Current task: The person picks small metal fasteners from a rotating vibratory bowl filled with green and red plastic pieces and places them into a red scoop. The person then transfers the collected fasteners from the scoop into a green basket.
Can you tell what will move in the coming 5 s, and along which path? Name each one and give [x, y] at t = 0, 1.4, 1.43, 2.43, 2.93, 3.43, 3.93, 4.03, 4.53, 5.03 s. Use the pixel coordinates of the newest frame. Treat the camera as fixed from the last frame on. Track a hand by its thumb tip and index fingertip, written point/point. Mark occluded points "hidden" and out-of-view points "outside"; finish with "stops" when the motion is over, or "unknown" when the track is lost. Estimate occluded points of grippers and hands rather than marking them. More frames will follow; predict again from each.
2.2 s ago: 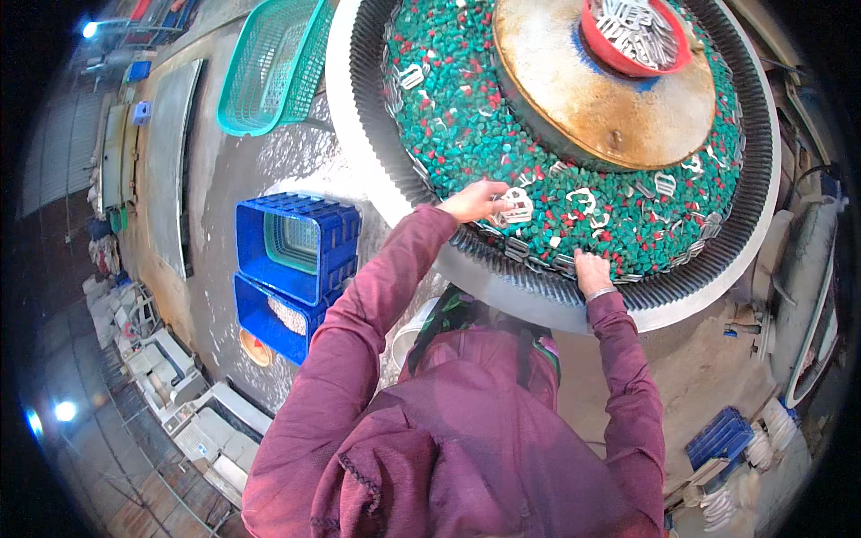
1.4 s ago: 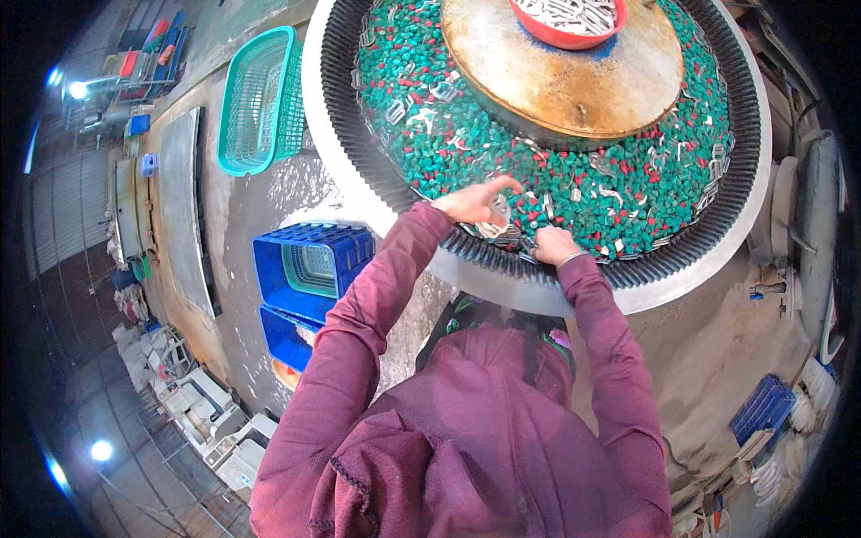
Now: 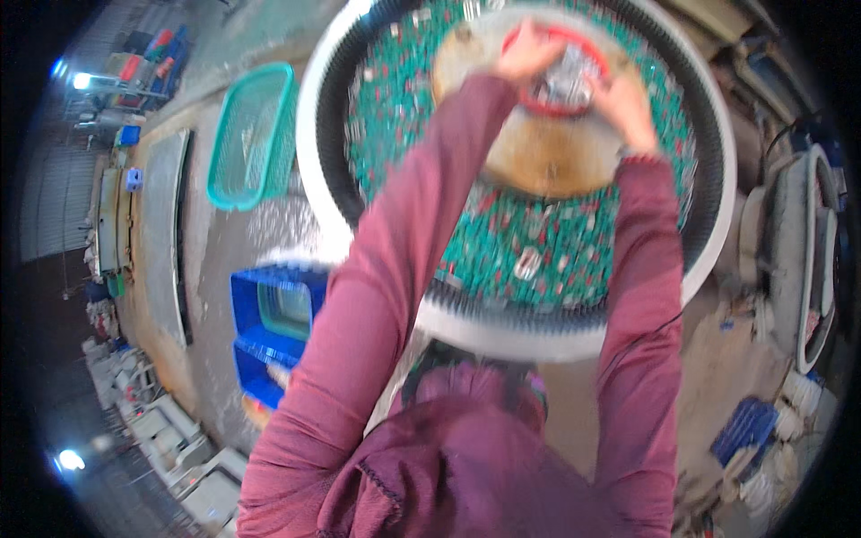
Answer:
red plastic scoop: [557, 70] [557, 70] [557, 70] [549, 69] [507, 103] [312, 149] [208, 164] [203, 162] [166, 252] [369, 452]
pile of metal fasteners: [565, 75] [565, 75] [565, 75] [547, 68] [507, 102] [329, 136] [243, 141] [253, 149] [261, 144] [261, 144]
handful of metal fasteners: hidden [512, 205] [517, 174] hidden hidden hidden hidden hidden hidden hidden
handful of metal fasteners: hidden [584, 206] [585, 178] [580, 128] [600, 138] [632, 162] [656, 177] [645, 164] [290, 99] [296, 159]
left hand: [560, 45]/[550, 44] [506, 188]/[514, 180] [507, 163]/[514, 155] [555, 119]/[550, 125] [531, 170]/[520, 179] [348, 214]/[338, 228] [229, 188]/[225, 191] [222, 192]/[213, 192] [204, 247]/[193, 252] [385, 438]/[395, 440]
right hand: [579, 76]/[601, 87] [591, 201]/[587, 201] [593, 177]/[587, 176] [576, 133]/[600, 102] [596, 146]/[615, 129] [630, 156]/[631, 149] [656, 166]/[660, 159] [644, 153]/[650, 145] [289, 89]/[290, 81] [271, 155]/[275, 139]

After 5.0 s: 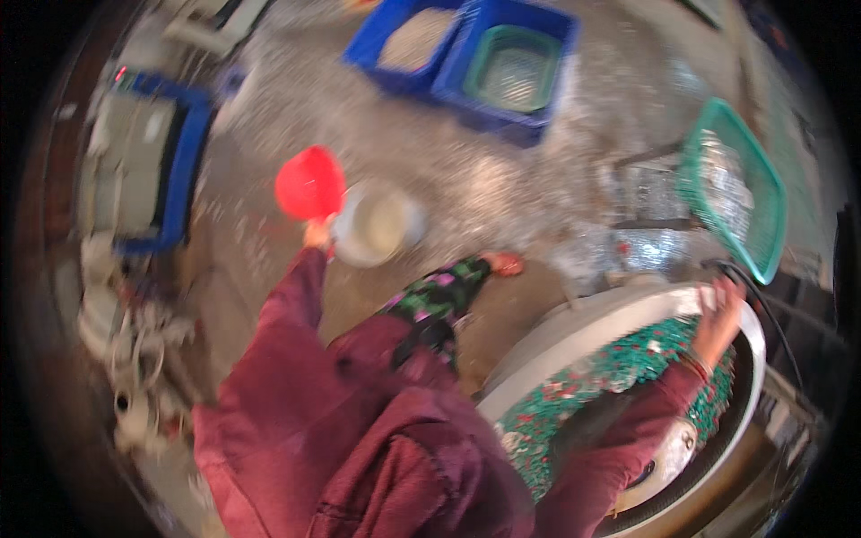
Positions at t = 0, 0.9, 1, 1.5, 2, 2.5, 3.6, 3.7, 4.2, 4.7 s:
red plastic scoop: [311, 186] [385, 238] [380, 233] [346, 224] [623, 438] [621, 488] [639, 485] stops
pile of metal fasteners: [724, 186] [724, 186] [724, 186] [724, 186] [724, 186] [724, 186] [713, 184] [713, 184] [707, 171] [708, 168]
left hand: [335, 217]/[332, 228] [388, 252]/[386, 254] [385, 252]/[384, 256] [342, 270]/[339, 265] [540, 439]/[552, 430] [582, 492]/[578, 486] [682, 160]/[686, 172] [692, 167]/[697, 177] [678, 163]/[682, 164] [685, 161]/[685, 158]
right hand: [730, 291]/[733, 281] [568, 486]/[580, 484] [570, 490]/[582, 487] [547, 491]/[558, 489] [486, 517]/[495, 516] [468, 536]/[473, 535] [406, 493]/[402, 496] [427, 498]/[424, 497] [416, 513]/[417, 513] [482, 485]/[494, 486]

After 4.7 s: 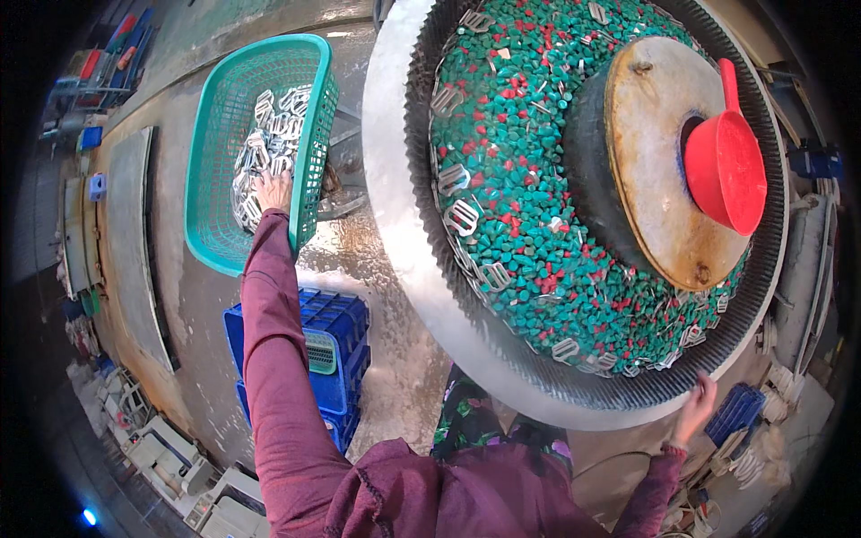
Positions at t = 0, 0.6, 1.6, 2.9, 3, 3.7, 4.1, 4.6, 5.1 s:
handful of metal fasteners: hidden hidden [630, 326] [686, 356] [724, 318] [766, 219] hidden hidden hidden
left hand: [282, 178]/[279, 178] [267, 182]/[261, 170] [592, 286]/[599, 268] [557, 341]/[550, 336] [560, 342]/[554, 335] [713, 291]/[711, 274] [753, 150]/[759, 130] [518, 307]/[518, 290] [544, 341]/[540, 332]
right hand: [692, 388]/[697, 373] [483, 250]/[463, 222] [626, 335]/[624, 317] [692, 362]/[700, 323] [730, 328]/[735, 286] [682, 306]/[689, 289] [604, 301]/[630, 269] [600, 345]/[602, 325] [634, 351]/[648, 319]

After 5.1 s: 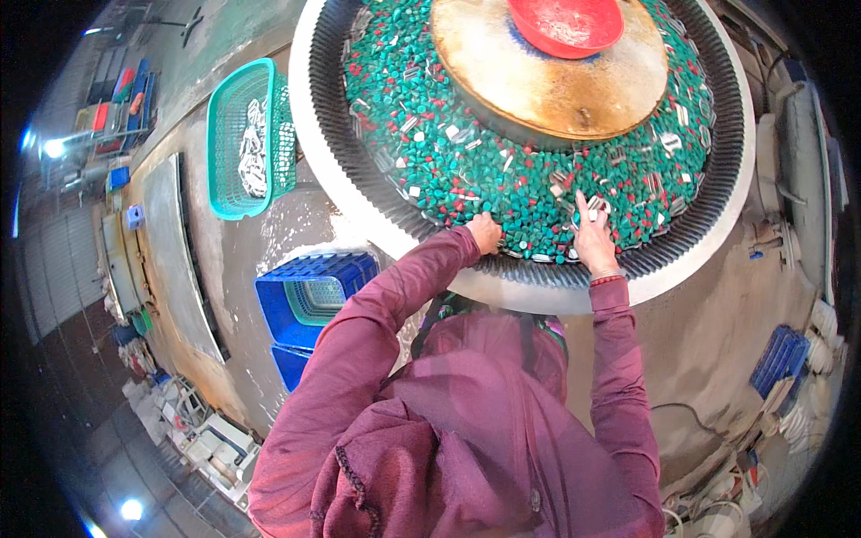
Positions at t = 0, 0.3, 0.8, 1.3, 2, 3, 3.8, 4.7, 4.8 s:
handful of metal fasteners: [596, 210] hidden hidden hidden [608, 72] hidden hidden hidden hidden
handful of metal fasteners: hidden hidden hidden hidden hidden [516, 231] [596, 242] [555, 189] [570, 191]
left hand: [490, 240]/[486, 234] [499, 238]/[495, 234] [490, 226]/[504, 216] [512, 248]/[508, 246] [533, 36]/[523, 35] [478, 222]/[470, 219] [508, 249]/[504, 243] [543, 198]/[556, 146] [502, 171]/[491, 133]
right hand: [577, 233]/[579, 195] [570, 233]/[580, 189] [543, 249]/[545, 250] [573, 249]/[574, 246] [623, 87]/[609, 84] [504, 255]/[513, 245] [604, 226]/[594, 230] [566, 180]/[550, 168] [586, 177]/[572, 161]

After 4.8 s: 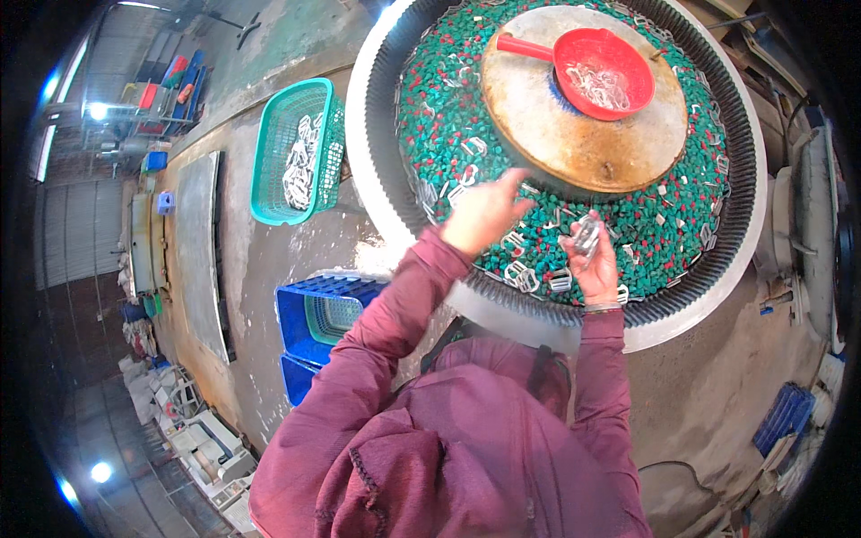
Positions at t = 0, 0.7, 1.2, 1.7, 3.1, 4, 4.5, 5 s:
handful of metal fasteners: hidden [471, 228] [471, 219] hidden [552, 259] hidden hidden hidden
handful of metal fasteners: hidden hidden hidden hidden hidden hidden [512, 252] [563, 253]
left hand: [527, 214]/[520, 179] [469, 227]/[466, 217] [481, 198]/[486, 213] [509, 266]/[513, 250] [526, 254]/[526, 242] [508, 257]/[513, 243] [515, 258]/[519, 248] [541, 255]/[545, 242]
right hand: [602, 224]/[590, 209] [616, 162]/[612, 150] [530, 246]/[535, 230] [563, 245]/[568, 230] [580, 252]/[561, 237] [608, 172]/[604, 161] [564, 284]/[563, 280] [576, 257]/[570, 245]

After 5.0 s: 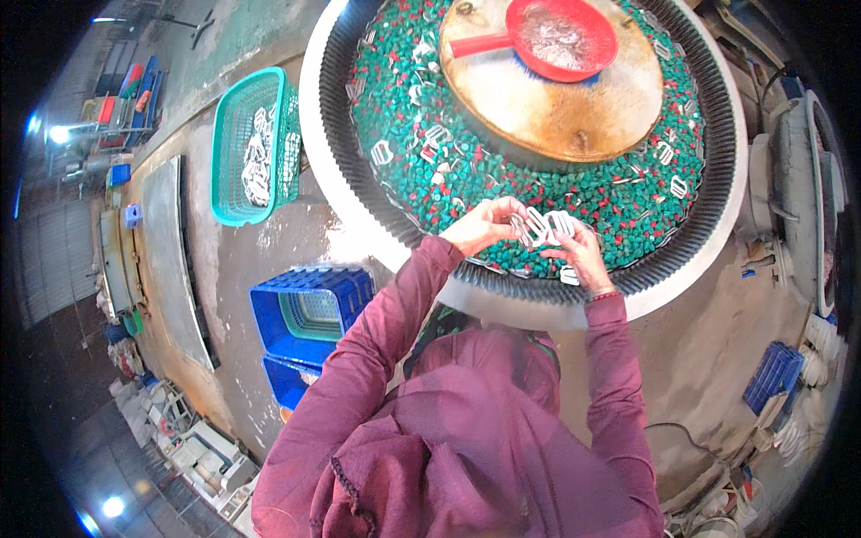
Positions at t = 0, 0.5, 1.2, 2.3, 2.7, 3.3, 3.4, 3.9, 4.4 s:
handful of metal fasteners: [543, 227] [540, 242] [531, 236] [541, 241] [607, 109] hidden hidden hidden hidden
handful of metal fasteners: hidden hidden hidden [461, 179] [530, 78] hidden hidden hidden hidden
handful of metal fasteners: hidden hidden hidden hidden hidden hidden hidden [468, 213] [427, 177]
left hand: [520, 231]/[524, 217] [525, 239]/[532, 231] [426, 176]/[409, 164] [455, 184]/[462, 181] [526, 53]/[538, 61] [466, 243]/[445, 227] [463, 254]/[450, 241] [467, 227]/[475, 207] [441, 184]/[433, 178]
right hand: [557, 232]/[550, 219] [554, 234]/[540, 227] [532, 238]/[530, 226] [541, 230]/[539, 221] [622, 97]/[601, 92] [552, 258]/[558, 262] [543, 264]/[554, 261] [483, 198]/[492, 170] [520, 237]/[519, 219]

